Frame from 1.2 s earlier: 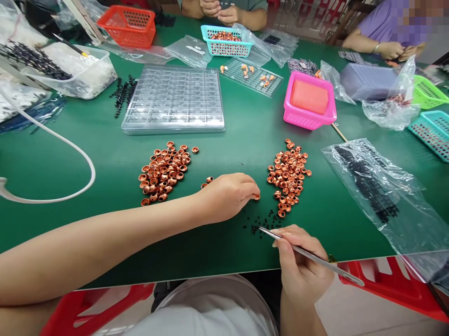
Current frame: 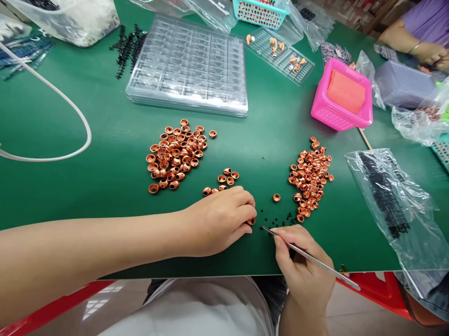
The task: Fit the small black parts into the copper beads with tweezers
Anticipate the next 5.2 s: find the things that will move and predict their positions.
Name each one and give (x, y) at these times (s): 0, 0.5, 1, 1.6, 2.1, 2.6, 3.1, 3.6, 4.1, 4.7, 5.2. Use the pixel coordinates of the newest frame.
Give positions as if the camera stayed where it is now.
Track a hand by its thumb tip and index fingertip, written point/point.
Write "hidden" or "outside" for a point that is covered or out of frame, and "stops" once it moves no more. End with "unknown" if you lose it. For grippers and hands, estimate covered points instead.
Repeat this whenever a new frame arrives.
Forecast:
metal tweezers: (310, 258) (313, 261) (308, 260) (313, 262) (324, 271) (314, 272) (312, 274) (308, 280) (311, 280) (312, 275) (314, 283)
copper bead: (251, 221) (251, 221) (251, 223) (250, 226) (257, 229) (259, 229) (260, 230) (259, 229) (260, 229) (259, 232) (259, 236)
left hand: (249, 226)/(252, 223) (250, 224)/(253, 223) (250, 227)/(250, 226) (248, 227)/(254, 227) (255, 229)/(259, 231) (258, 232)/(262, 232) (259, 232)/(264, 231) (259, 231)/(264, 230) (260, 231)/(264, 231) (255, 230)/(261, 235) (252, 234)/(260, 238)
right hand: (277, 242)/(278, 238) (279, 244)/(280, 240) (275, 244)/(276, 240) (277, 244)/(281, 242) (286, 247)/(292, 247) (278, 248)/(281, 245) (275, 248)/(278, 245) (273, 250)/(277, 248) (275, 250)/(278, 247) (275, 251)/(278, 246) (275, 253)/(275, 248)

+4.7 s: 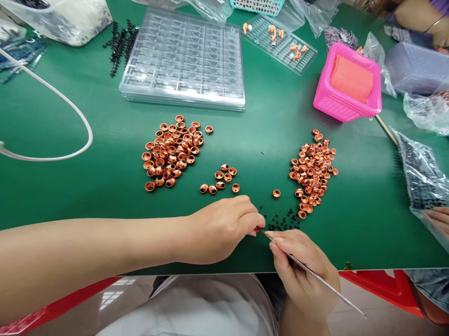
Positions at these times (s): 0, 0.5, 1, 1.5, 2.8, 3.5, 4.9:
metal tweezers: (313, 273) (315, 282) (336, 266) (333, 267) (314, 247) (324, 232) hidden
left hand: (253, 227)/(260, 233) (250, 231)/(259, 236) (259, 235)/(265, 240) (259, 236)/(265, 237) (232, 169)/(234, 160) (226, 165)/(226, 149) (247, 189)/(250, 176)
right hand: (275, 248)/(276, 243) (275, 251)/(273, 246) (298, 246)/(306, 249) (294, 245)/(302, 245) (290, 241)/(286, 236) (310, 231)/(299, 218) unknown

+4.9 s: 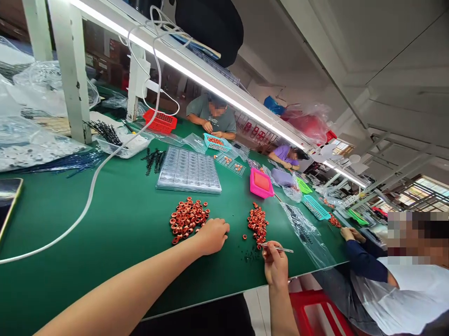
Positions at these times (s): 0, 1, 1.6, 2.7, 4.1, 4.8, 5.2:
metal tweezers: hidden (273, 231) (275, 236) (280, 248) (277, 244) (278, 251) (281, 252)
copper bead: (244, 237) (259, 245) (259, 246) hidden hidden hidden hidden
copper bead: hidden (242, 237) hidden (256, 250) (237, 248) stops
left hand: (228, 238)/(228, 230) (244, 241)/(244, 239) (245, 237)/(244, 237) (257, 253)/(260, 251) (237, 254)/(240, 249) (239, 258)/(240, 247) (242, 255)/(238, 249)

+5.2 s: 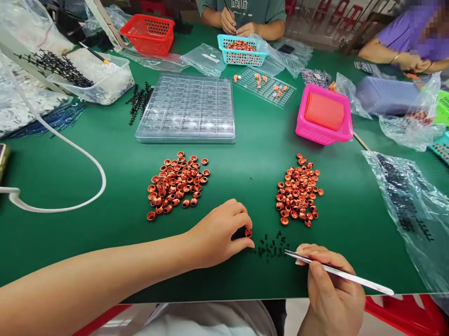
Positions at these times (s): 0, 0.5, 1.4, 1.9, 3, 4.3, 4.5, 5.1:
metal tweezers: (339, 273) (336, 274) (322, 273) (318, 271) (314, 270) (323, 280) (317, 277) (312, 284)
copper bead: (248, 232) (248, 234) (260, 229) (259, 228) (259, 228) (261, 234) stops
left hand: (254, 245)/(249, 234) (249, 239)/(252, 237) (259, 233)/(267, 234) (258, 231)/(264, 230) (258, 233)/(265, 231) (260, 238)/(264, 237) stops
right hand: (313, 261)/(316, 259) (311, 264)/(312, 260) (288, 260)/(290, 255) (286, 259)/(286, 254) (284, 257)/(284, 253) (289, 259)/(292, 257) (283, 256)/(285, 254) (278, 258)/(278, 253)

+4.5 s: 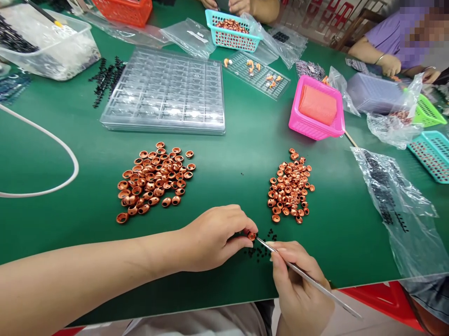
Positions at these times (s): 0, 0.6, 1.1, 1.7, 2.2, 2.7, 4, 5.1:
metal tweezers: (309, 278) (304, 286) (299, 290) (294, 291) (294, 292) (288, 292) (297, 293) (300, 297)
right hand: (274, 256)/(276, 255) (269, 258)/(269, 255) (264, 259)/(267, 254) (262, 261)/(265, 257) (264, 259)/(264, 257) (262, 260)/(261, 258) (264, 260)/(265, 258) (266, 263)/(267, 260)

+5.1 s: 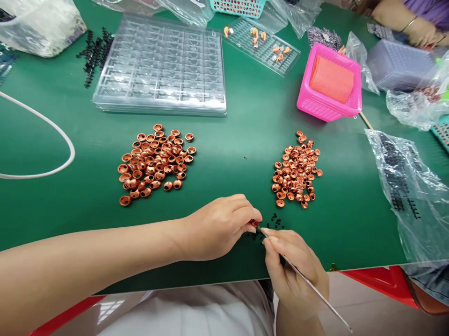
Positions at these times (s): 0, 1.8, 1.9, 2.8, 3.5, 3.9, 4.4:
metal tweezers: (304, 278) (302, 277) (304, 278) hidden (266, 301) (268, 304) (267, 298)
copper bead: (254, 223) (253, 225) (254, 223) (258, 234) (255, 242) stops
left hand: (254, 222)/(259, 226) (251, 223)/(257, 227) (255, 222)/(260, 225) (259, 239)/(263, 239) (256, 246)/(262, 250) (254, 245)/(261, 254) (253, 243)/(259, 252)

